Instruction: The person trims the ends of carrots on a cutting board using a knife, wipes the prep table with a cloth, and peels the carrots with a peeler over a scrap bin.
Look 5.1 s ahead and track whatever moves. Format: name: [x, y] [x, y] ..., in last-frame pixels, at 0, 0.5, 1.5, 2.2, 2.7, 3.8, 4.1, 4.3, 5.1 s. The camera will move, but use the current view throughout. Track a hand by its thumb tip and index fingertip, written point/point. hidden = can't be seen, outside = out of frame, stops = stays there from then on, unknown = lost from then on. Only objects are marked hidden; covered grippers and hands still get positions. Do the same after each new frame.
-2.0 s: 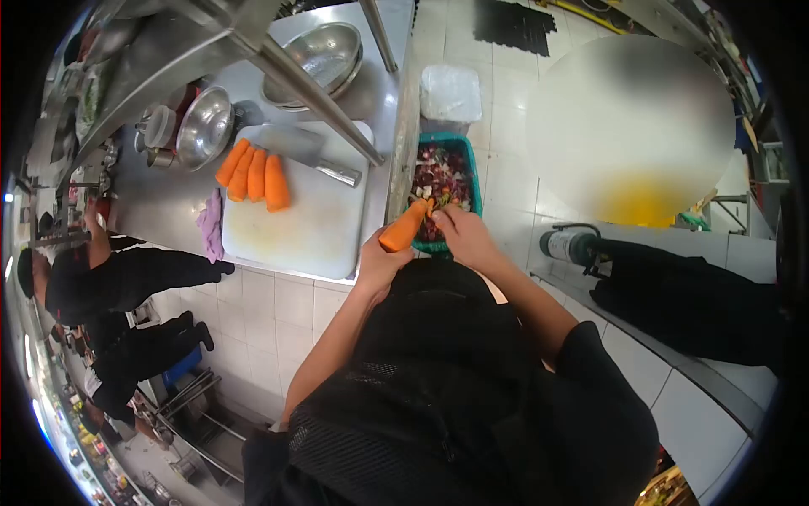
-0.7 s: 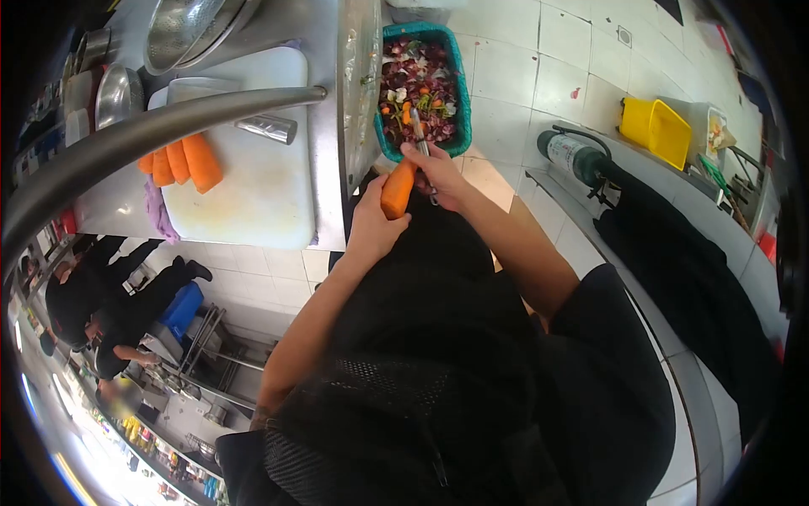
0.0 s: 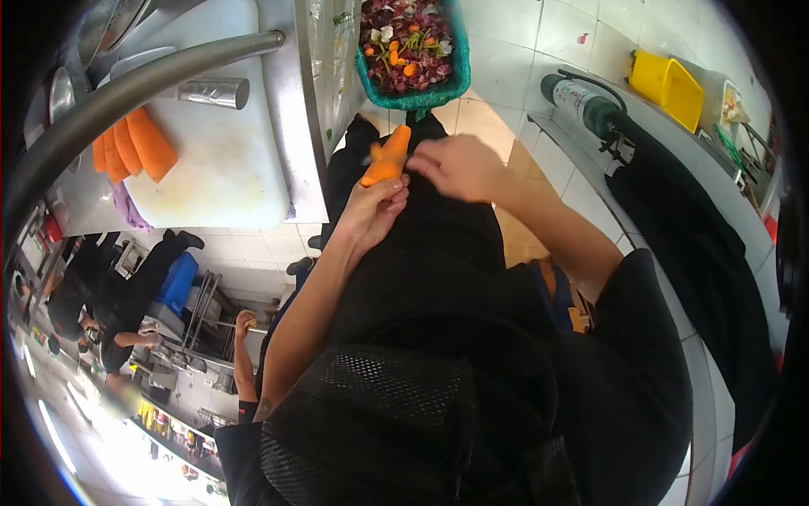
orange carrot: [387, 158] [390, 144] [386, 143] [376, 154] [372, 204] [427, 272] [469, 146] [512, 114] [467, 98]
metal vegetable peeler: [402, 158] [406, 116] [396, 90] hidden hidden [420, 143] [468, 61] [497, 34] [448, 23]
left hand: [403, 180]/[402, 166] [411, 169]/[402, 156] [410, 165]/[395, 145] [395, 181]/[377, 159] [385, 237]/[372, 192] [453, 278]/[435, 261] [499, 169]/[464, 142] [540, 139]/[494, 102] [496, 101]/[484, 96]
right hand: [417, 159]/[428, 159] [424, 120]/[435, 121] [394, 100]/[401, 113] [420, 91]/[422, 72] [399, 57]/[397, 44] [411, 165]/[418, 162] [463, 111]/[463, 104] [483, 72]/[482, 67] [436, 59]/[436, 57]

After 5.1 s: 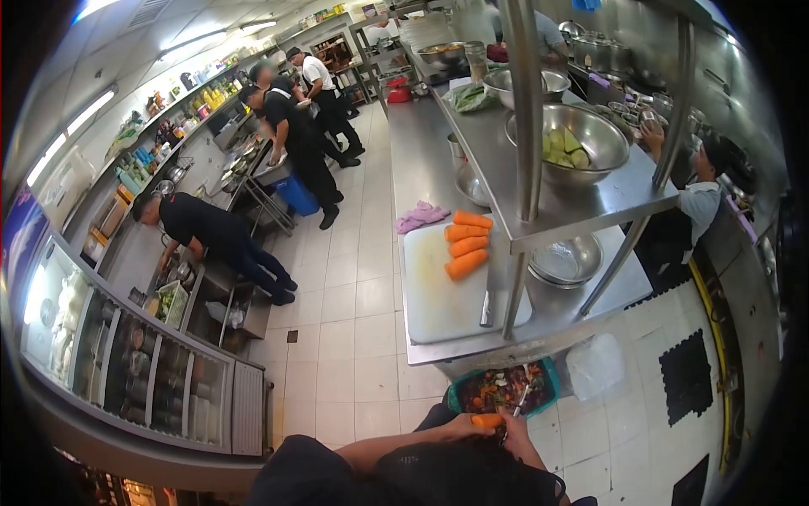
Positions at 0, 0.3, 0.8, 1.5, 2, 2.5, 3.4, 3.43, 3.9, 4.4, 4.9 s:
metal vegetable peeler: [521, 404] [517, 407] [509, 414] [497, 411] [488, 409] [516, 397] [512, 410] [512, 407] [510, 403] [503, 395] [507, 393]
left hand: [494, 429]/[491, 427] [491, 427]/[488, 424] [499, 427]/[496, 416] [486, 427]/[482, 418] [485, 423]/[480, 414] [488, 425]/[489, 404] [484, 422]/[480, 415] [483, 422]/[479, 414] [484, 419]/[479, 404] [484, 420]/[480, 416] [479, 424]/[475, 419]
right hand: [502, 404]/[501, 405] [511, 405]/[508, 407] [516, 423]/[516, 427] [506, 417]/[506, 423] [496, 413]/[496, 419] [506, 394]/[502, 402] [519, 411]/[518, 420] [516, 409]/[515, 419] [511, 404]/[510, 411] [506, 395]/[504, 404] [518, 410]/[519, 417]

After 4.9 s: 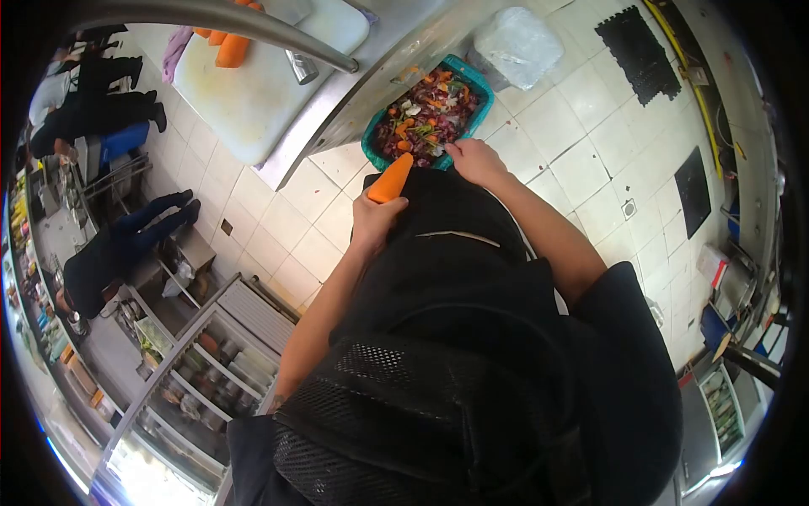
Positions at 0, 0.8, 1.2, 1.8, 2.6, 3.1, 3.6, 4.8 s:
orange carrot: [391, 180] [397, 181] [394, 179] [393, 187] [395, 183] [403, 185] [397, 187] [373, 173]
metal vegetable peeler: [413, 135] [418, 129] [398, 188] [430, 160] [422, 145] [416, 134] [423, 161] [399, 155]
left hand: [405, 197]/[398, 192] [414, 197]/[399, 171] [407, 196]/[400, 193] [406, 208]/[395, 194] [408, 201]/[399, 190] [418, 201]/[396, 178] [408, 203]/[404, 196] [364, 163]/[380, 155]
right hand: [447, 144]/[455, 151] [398, 140]/[404, 148] [411, 186]/[427, 192] [440, 154]/[455, 162] [412, 190]/[424, 192] [404, 145]/[406, 151] [432, 163]/[444, 167] [393, 180]/[402, 182]

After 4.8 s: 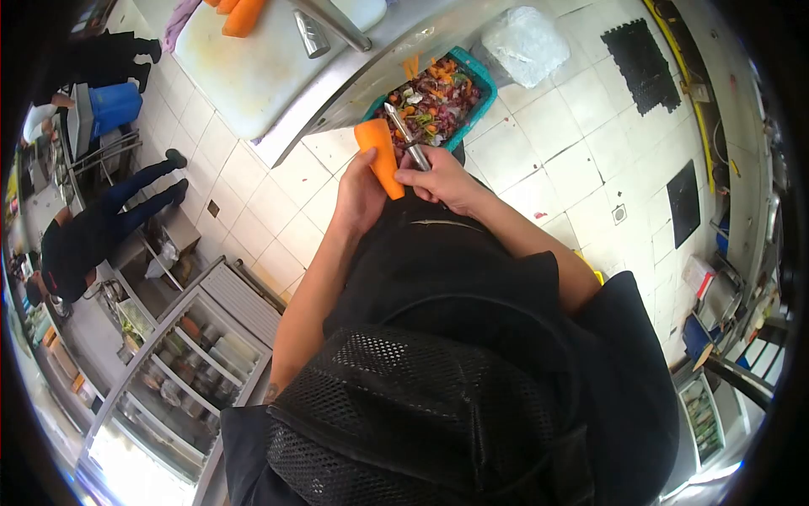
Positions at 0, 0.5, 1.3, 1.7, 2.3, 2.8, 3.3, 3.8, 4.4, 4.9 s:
orange carrot: [378, 154] [388, 164] [387, 177] [391, 176] [392, 181] [394, 174] [388, 176] [374, 174] stops
metal vegetable peeler: [407, 138] [409, 145] [395, 168] [412, 141] [387, 132] [410, 170] [448, 118] [415, 111] [411, 100] [407, 105]
left hand: [370, 142]/[386, 136] [388, 179]/[397, 159] [396, 197]/[393, 163] [395, 201]/[391, 171] [409, 186]/[403, 170] [407, 194]/[403, 178] [395, 196]/[387, 182] [382, 193]/[377, 178] stops
right hand: [399, 163]/[407, 165] [421, 149]/[437, 153] [407, 170]/[421, 170] [423, 144]/[437, 150] [406, 137]/[405, 153] [412, 174]/[430, 174] [447, 112]/[457, 128] [414, 128]/[410, 119] [411, 115]/[410, 110] [408, 121]/[407, 122]

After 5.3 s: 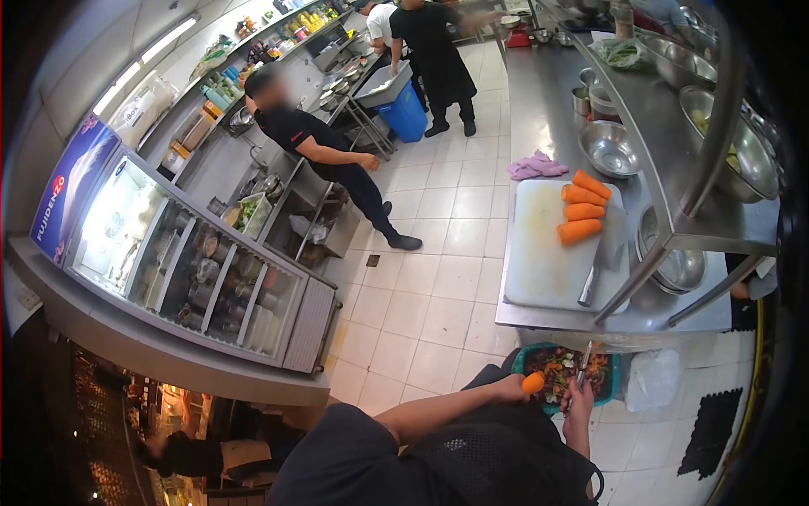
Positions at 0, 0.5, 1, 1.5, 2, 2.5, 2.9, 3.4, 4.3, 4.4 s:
orange carrot: [532, 383] [437, 340] [422, 257] [443, 181] [420, 191] [470, 118] [500, 97] [509, 128] [528, 171] [529, 171]
metal vegetable peeler: [583, 367] [552, 365] [436, 255] [450, 188] [430, 197] [475, 125] [502, 104] [509, 139] [528, 183] [529, 184]
white square dish with food: hidden hidden hidden hidden hidden hidden [541, 111] [537, 269] stops
left hand: [527, 398]/[530, 390] [448, 347]/[445, 345] [431, 263]/[429, 258] [449, 189]/[452, 184] [437, 192]/[438, 194] [475, 123]/[477, 125] [500, 103]/[509, 104] [506, 136]/[518, 137] [525, 182]/[536, 182] [526, 182]/[537, 183]
right hand: [574, 377]/[573, 378] [541, 371]/[548, 362] [431, 272]/[447, 255] [500, 52]/[499, 49] outside outside [501, 107]/[502, 102] [503, 250]/[506, 247] [495, 282]/[502, 282] [494, 285]/[501, 284]

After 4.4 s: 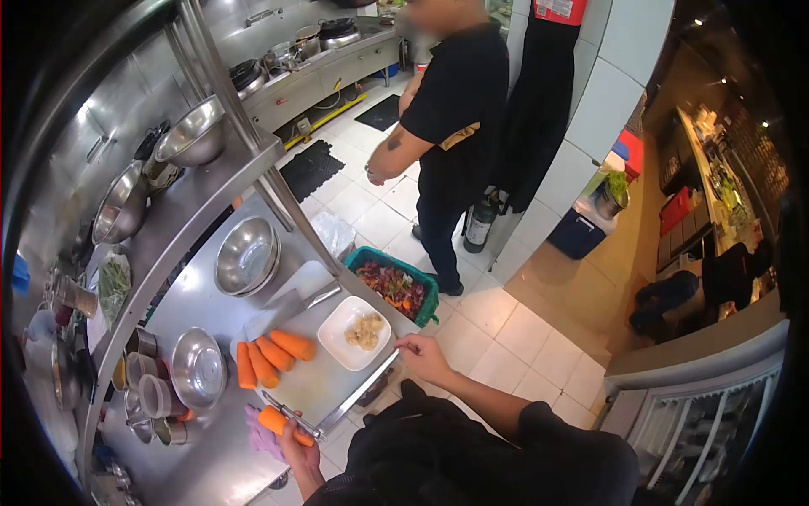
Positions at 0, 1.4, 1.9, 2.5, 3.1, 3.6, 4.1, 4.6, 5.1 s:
orange carrot: [279, 424] [266, 435] [268, 425] [268, 424] [269, 427] [271, 427] [273, 429] [262, 478] outside
metal vegetable peeler: [292, 416] [278, 429] [280, 420] [281, 417] [281, 420] [283, 419] [286, 422] [270, 470] outside
white square dish with food: [354, 333] [354, 333] [354, 333] [354, 333] [354, 333] [354, 333] [354, 329] [167, 414] hidden
left hand: [292, 418]/[284, 411] [277, 429]/[274, 422] [279, 422]/[274, 412] [280, 419]/[279, 412] [281, 423]/[280, 416] [284, 424]/[280, 414] [284, 427]/[278, 418] [270, 472]/[264, 467] outside
right hand: [400, 347]/[393, 345] [365, 387]/[361, 383] [367, 385]/[361, 383] [364, 385]/[360, 382] [364, 387]/[359, 384] [361, 385]/[354, 359] [365, 363]/[371, 355] [202, 452]/[184, 438] unknown

